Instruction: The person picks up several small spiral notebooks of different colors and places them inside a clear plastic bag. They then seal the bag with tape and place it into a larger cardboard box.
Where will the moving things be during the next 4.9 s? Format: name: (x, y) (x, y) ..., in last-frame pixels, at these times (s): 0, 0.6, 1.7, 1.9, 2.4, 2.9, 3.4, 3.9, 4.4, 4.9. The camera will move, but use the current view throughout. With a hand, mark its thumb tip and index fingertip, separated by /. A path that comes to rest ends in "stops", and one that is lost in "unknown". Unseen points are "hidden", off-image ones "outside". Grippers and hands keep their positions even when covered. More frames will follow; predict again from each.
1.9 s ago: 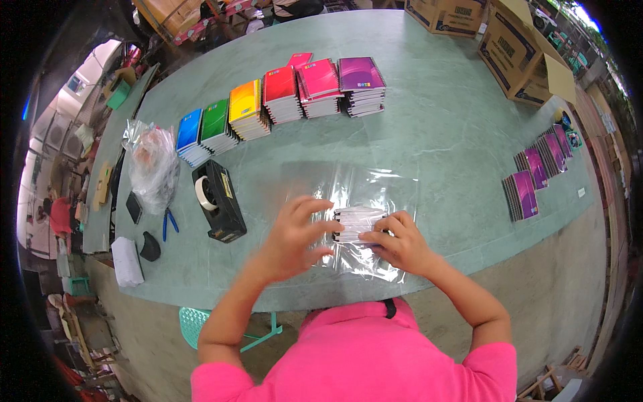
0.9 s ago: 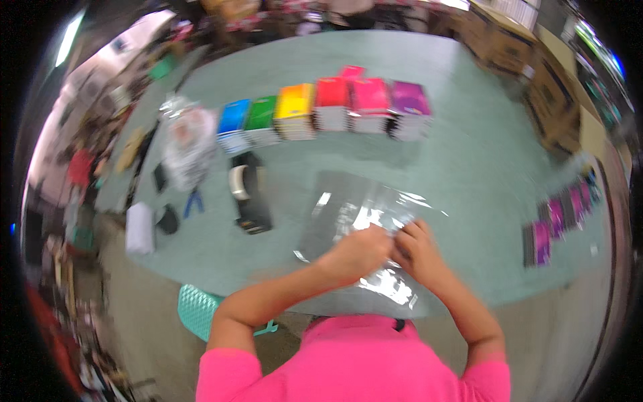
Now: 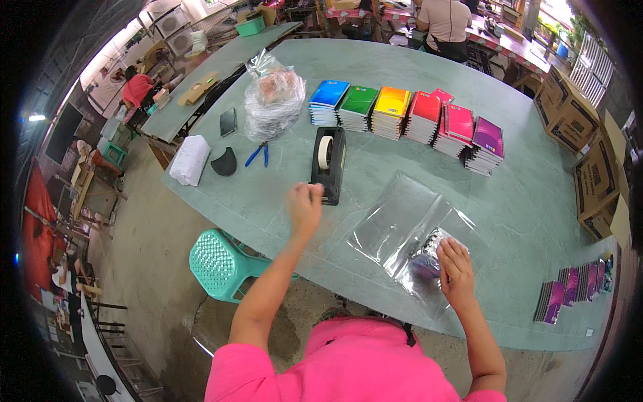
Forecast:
plastic-wrapped pack of spiral notebooks: (434, 256) (432, 259) (444, 257) (452, 265) (505, 305) (574, 285) (577, 285) (575, 297) (574, 269) (574, 269)
left hand: (321, 188)/(312, 195) (323, 164)/(318, 178) (416, 264)/(415, 233) (431, 281)/(446, 248) (458, 345)/(476, 341) (462, 322)/(471, 316) (455, 323)/(463, 319) (392, 152)/(392, 145) (329, 108)/(318, 106) (369, 125)/(373, 110)
right hand: (442, 264)/(438, 249) (445, 263)/(440, 247) (441, 248)/(446, 244) (466, 254)/(450, 266) (483, 322)/(513, 298) (561, 299)/(582, 285) (560, 297)/(578, 293) (570, 316)/(581, 317) (534, 218)/(541, 206) (410, 141)/(407, 142)

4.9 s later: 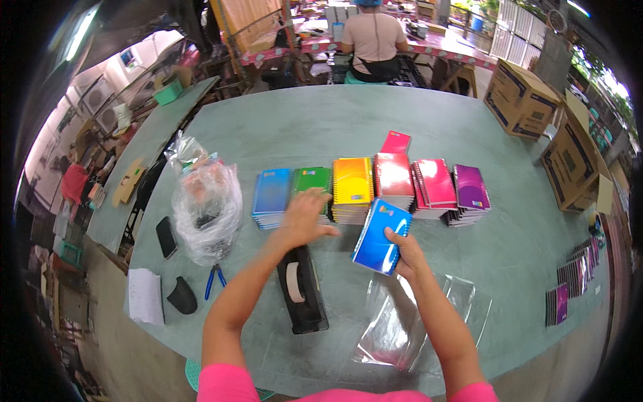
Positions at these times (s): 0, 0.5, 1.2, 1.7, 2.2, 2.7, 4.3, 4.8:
bunch of assorted-color spiral notebooks: (382, 237) (395, 283) (411, 281) (435, 289) (446, 284) (460, 293) (434, 286) (443, 292)
left hand: (328, 219)/(328, 199) (375, 256)/(389, 254) (403, 213)/(411, 206) (436, 246)/(445, 244) (447, 277)/(452, 270) (469, 223)/(476, 218) (412, 216)/(414, 207) (472, 209)/(470, 201)
right hand: (385, 231)/(378, 225) (404, 259)/(387, 259) (419, 274)/(404, 267) (450, 272)/(431, 266) (463, 271)/(447, 264) (481, 277)/(466, 275) (455, 270)/(437, 267) (462, 286)/(446, 281)

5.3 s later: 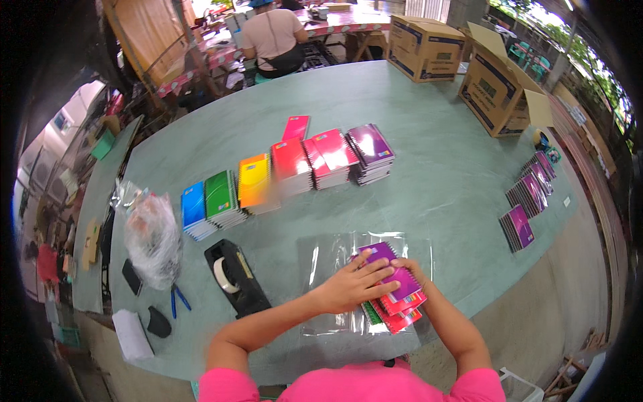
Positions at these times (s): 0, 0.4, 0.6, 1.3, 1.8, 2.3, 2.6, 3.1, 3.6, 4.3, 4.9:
bunch of assorted-color spiral notebooks: (390, 284) (357, 285) (359, 294) (365, 301) (381, 312) (375, 287) stops
left hand: (364, 295)/(397, 283) (365, 304)/(336, 268) (361, 311)/(334, 276) (357, 317)/(335, 279) (371, 324)/(361, 299) (377, 312)/(368, 298) (379, 306)/(363, 295) (420, 336)/(411, 330) (418, 318)/(413, 318) (419, 323)/(412, 318) (412, 326)/(406, 320)
right hand: (395, 260)/(375, 261) (356, 307)/(373, 264) (352, 321)/(368, 272) (358, 323)/(374, 279) (378, 317)/(379, 292) (375, 293)/(384, 298) (378, 292)/(392, 301) (407, 266)/(409, 287) (454, 286)/(446, 305) (424, 308)/(429, 311) (418, 288)/(420, 296)

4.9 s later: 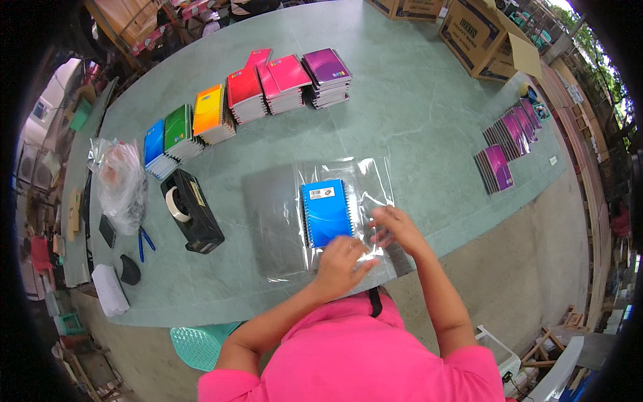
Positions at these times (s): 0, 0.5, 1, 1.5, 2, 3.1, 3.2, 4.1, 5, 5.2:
clear plastic wrapper: (342, 216) (336, 216) (329, 215) (321, 216) (323, 220) stops
left hand: (368, 260)/(361, 252) (312, 189)/(297, 174) (340, 179)/(346, 173) (287, 193)/(286, 183) (295, 226)/(288, 229) (333, 248)/(333, 233) (317, 256)/(323, 238) (194, 222)/(202, 233) (335, 212)/(315, 202) (322, 213)/(304, 203)
right hand: (375, 216)/(378, 226) (320, 236)/(328, 231) (326, 244)/(322, 216) (329, 244)/(323, 205) (325, 242)/(321, 201) (341, 226)/(312, 220) (340, 229)/(320, 224) (336, 233)/(318, 186) (331, 236)/(327, 179) (332, 214)/(347, 186)

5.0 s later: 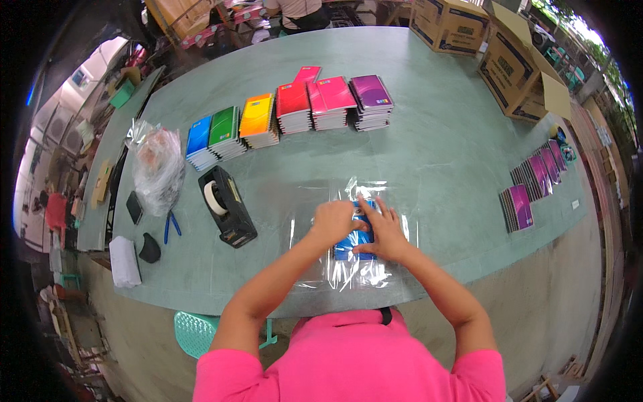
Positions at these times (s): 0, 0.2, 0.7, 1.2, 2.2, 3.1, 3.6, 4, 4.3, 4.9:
bunch of assorted-color spiral notebooks: (356, 230) (353, 233) (353, 244) (345, 234) (351, 235) (346, 242) (350, 238) (348, 240) (345, 238) (351, 236)
clear plastic wrapper: (357, 234) (354, 236) (353, 247) (346, 237) (351, 233) (346, 242) (350, 238) (348, 240) (345, 238) (351, 234)
left hand: (362, 231)/(345, 219) (350, 230)/(334, 218) (349, 264)/(341, 224) (332, 272)/(318, 246) (344, 235)/(342, 217) (216, 222)/(219, 232) (288, 247)/(298, 257) (343, 257)/(334, 267) (381, 294)/(377, 289) (342, 215)/(344, 221)
right hand: (355, 253)/(360, 199) (359, 232)/(377, 208) (351, 271)/(359, 222) (371, 256)/(378, 243) (356, 238)/(362, 220) (359, 261)/(347, 253) (360, 254)/(349, 243) (347, 249)/(340, 222) (341, 260)/(317, 215) (362, 219)/(350, 218)

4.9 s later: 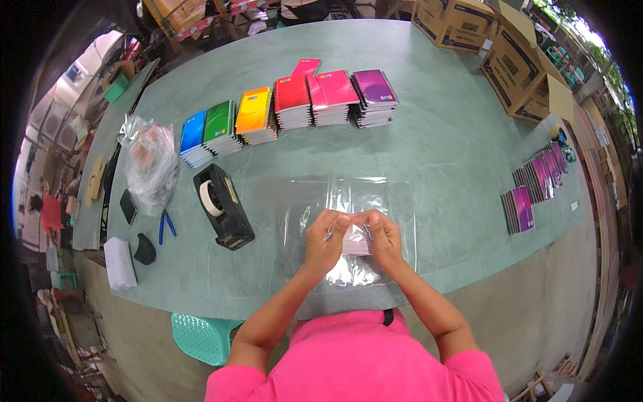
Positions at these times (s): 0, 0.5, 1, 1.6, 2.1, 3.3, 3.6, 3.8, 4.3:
left hand: (347, 217)/(348, 223) (339, 277)/(361, 262) (344, 242)/(341, 239) (343, 231)/(349, 206) (348, 244)/(353, 229) (309, 245)/(305, 236) (217, 218)/(220, 229) (235, 242)/(242, 249) (342, 240)/(343, 248)
right hand: (368, 221)/(354, 220) (368, 259)/(368, 235) (364, 256)/(355, 239) (360, 258)/(349, 248) (360, 253)/(357, 238) (358, 256)/(352, 243) (342, 249)/(351, 247) (350, 243)/(351, 241) (346, 251)/(341, 224)

